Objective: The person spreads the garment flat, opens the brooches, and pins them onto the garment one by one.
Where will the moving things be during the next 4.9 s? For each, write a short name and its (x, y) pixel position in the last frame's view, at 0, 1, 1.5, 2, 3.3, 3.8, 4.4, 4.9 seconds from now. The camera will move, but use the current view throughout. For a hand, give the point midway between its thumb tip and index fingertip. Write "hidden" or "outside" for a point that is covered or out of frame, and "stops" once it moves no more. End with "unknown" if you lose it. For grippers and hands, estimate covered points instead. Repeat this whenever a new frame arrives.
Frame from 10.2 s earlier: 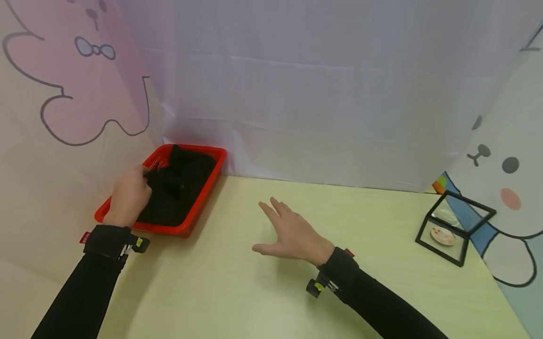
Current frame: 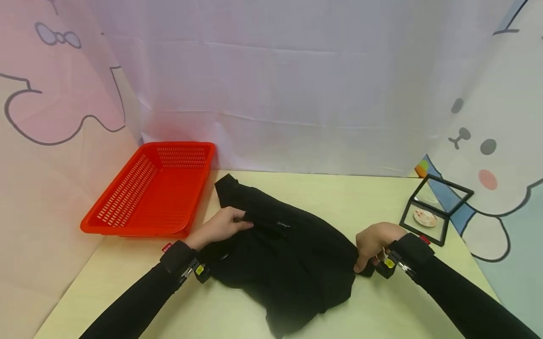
left hand: (247, 228) (256, 204) (253, 200) (256, 222) (272, 241) (265, 290) (266, 308) (266, 304)
right hand: (363, 268) (317, 218) (330, 203) (336, 207) (333, 194) (336, 206) (351, 276) (339, 284)

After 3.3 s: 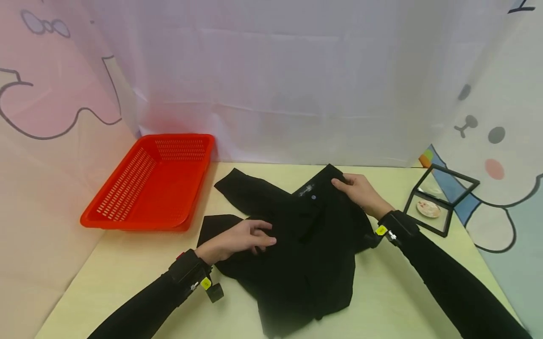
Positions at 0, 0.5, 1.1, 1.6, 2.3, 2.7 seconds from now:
black button-up shirt: (294, 249) (296, 250) (292, 251) (293, 250) (297, 235) (323, 231)
left hand: (272, 235) (266, 283) (267, 301) (267, 298) (223, 205) (192, 173)
right hand: (334, 187) (338, 199) (352, 269) (340, 277) (399, 220) (427, 185)

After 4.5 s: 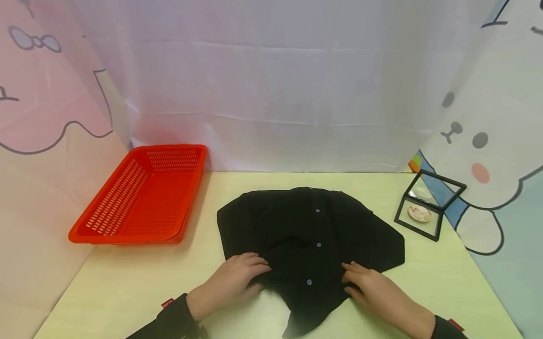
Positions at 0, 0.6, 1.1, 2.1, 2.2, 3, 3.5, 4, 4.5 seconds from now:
black button-up shirt: (309, 248) (306, 238) (303, 239) (314, 250) (314, 252) (310, 257) (309, 260) (308, 268) (303, 264)
left hand: (263, 276) (242, 248) (228, 233) (161, 252) (152, 252) (239, 282) (230, 322) unknown
right hand: (343, 288) (360, 254) (347, 244) (408, 248) (408, 248) (361, 276) (355, 283) (352, 265) (329, 258)

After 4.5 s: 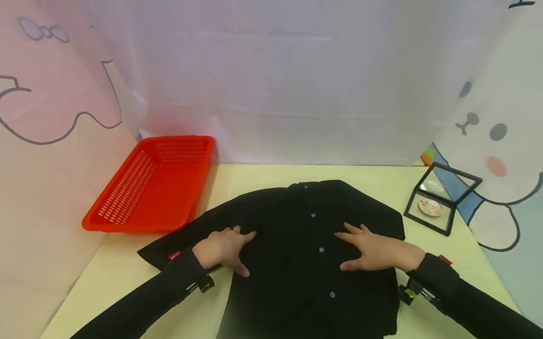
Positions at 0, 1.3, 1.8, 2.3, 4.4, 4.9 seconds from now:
black button-up shirt: (310, 257) (294, 248) (293, 251) (295, 251) (296, 257) (294, 260)
left hand: (251, 253) (257, 285) (254, 286) (253, 286) outside unknown
right hand: (336, 252) (393, 263) (381, 305) (419, 301) (362, 335) outside

